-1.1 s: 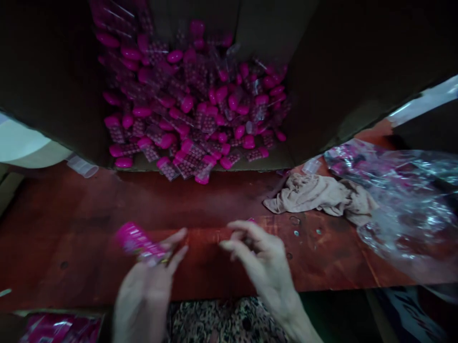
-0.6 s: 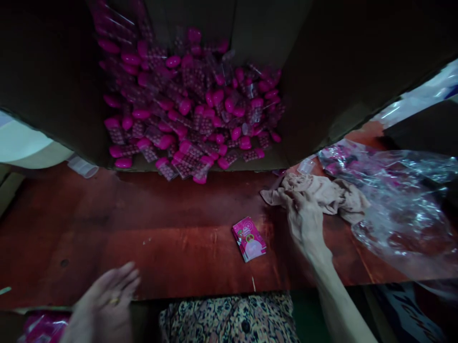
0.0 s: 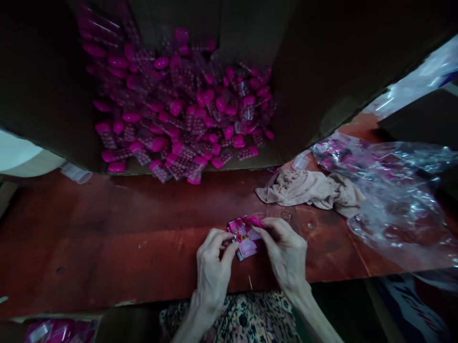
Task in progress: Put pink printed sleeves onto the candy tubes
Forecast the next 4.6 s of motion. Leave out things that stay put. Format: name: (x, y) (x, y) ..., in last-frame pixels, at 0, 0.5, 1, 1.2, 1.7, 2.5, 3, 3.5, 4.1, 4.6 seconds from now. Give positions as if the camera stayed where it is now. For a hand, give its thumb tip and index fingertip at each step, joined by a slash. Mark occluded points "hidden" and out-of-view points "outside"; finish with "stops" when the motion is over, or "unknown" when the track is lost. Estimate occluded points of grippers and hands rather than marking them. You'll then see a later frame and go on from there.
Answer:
stack of pink printed sleeves: (246, 244) (235, 230) stops
single pink printed sleeve: (243, 227) (221, 228) (185, 220) (169, 217) (167, 213) (176, 210) (187, 198) (191, 205) (205, 207) (201, 212)
clear candy tube with pink cap: hidden hidden hidden (192, 176) (198, 192) (197, 223) (205, 222) (207, 224) (210, 231) (209, 234)
left hand: (236, 242)/(237, 238) (222, 220)/(222, 225) (177, 209)/(176, 212) (157, 207)/(159, 210) (153, 205)/(155, 206) (169, 200)/(173, 204) (197, 200)/(204, 203) (205, 208)/(212, 210) (215, 218)/(223, 221) (209, 221)/(221, 219)
right hand: (257, 223)/(258, 228) (227, 225)/(225, 235) (194, 198)/(198, 207) (189, 172)/(200, 178) (198, 195)/(201, 201) (201, 233)/(201, 235) (206, 228)/(203, 233) (207, 233)/(203, 234) (209, 236)/(206, 235) (209, 236)/(208, 241)

